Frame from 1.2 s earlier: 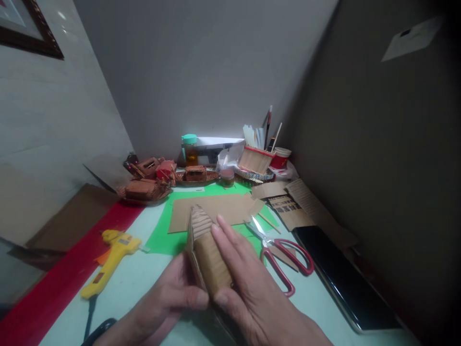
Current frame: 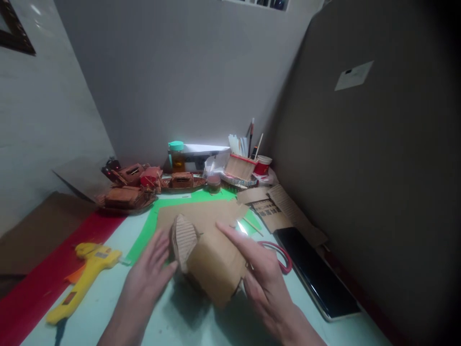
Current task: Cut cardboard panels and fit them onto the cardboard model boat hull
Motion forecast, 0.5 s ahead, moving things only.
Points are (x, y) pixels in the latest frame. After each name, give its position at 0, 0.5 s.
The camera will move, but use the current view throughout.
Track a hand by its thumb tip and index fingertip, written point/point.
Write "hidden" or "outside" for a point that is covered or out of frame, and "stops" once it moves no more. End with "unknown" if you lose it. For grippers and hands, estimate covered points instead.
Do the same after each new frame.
cardboard model boat hull: (192, 257) (177, 250)
curved cardboard panel: (217, 264) (196, 268)
left hand: (178, 248)/(161, 227) (192, 263)/(193, 253)
right hand: (234, 256)/(218, 229) (232, 240)/(222, 233)

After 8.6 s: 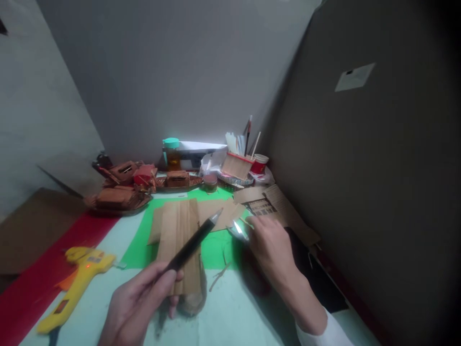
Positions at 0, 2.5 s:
cardboard model boat hull: (192, 279) (180, 260)
curved cardboard panel: (179, 245) (206, 243)
red-handled scissors: (249, 245) (279, 270)
black pen: (193, 244) (258, 282)
left hand: (178, 272)/(176, 266) (193, 288)/(194, 279)
right hand: (244, 223)/(246, 226) (224, 256)/(232, 245)

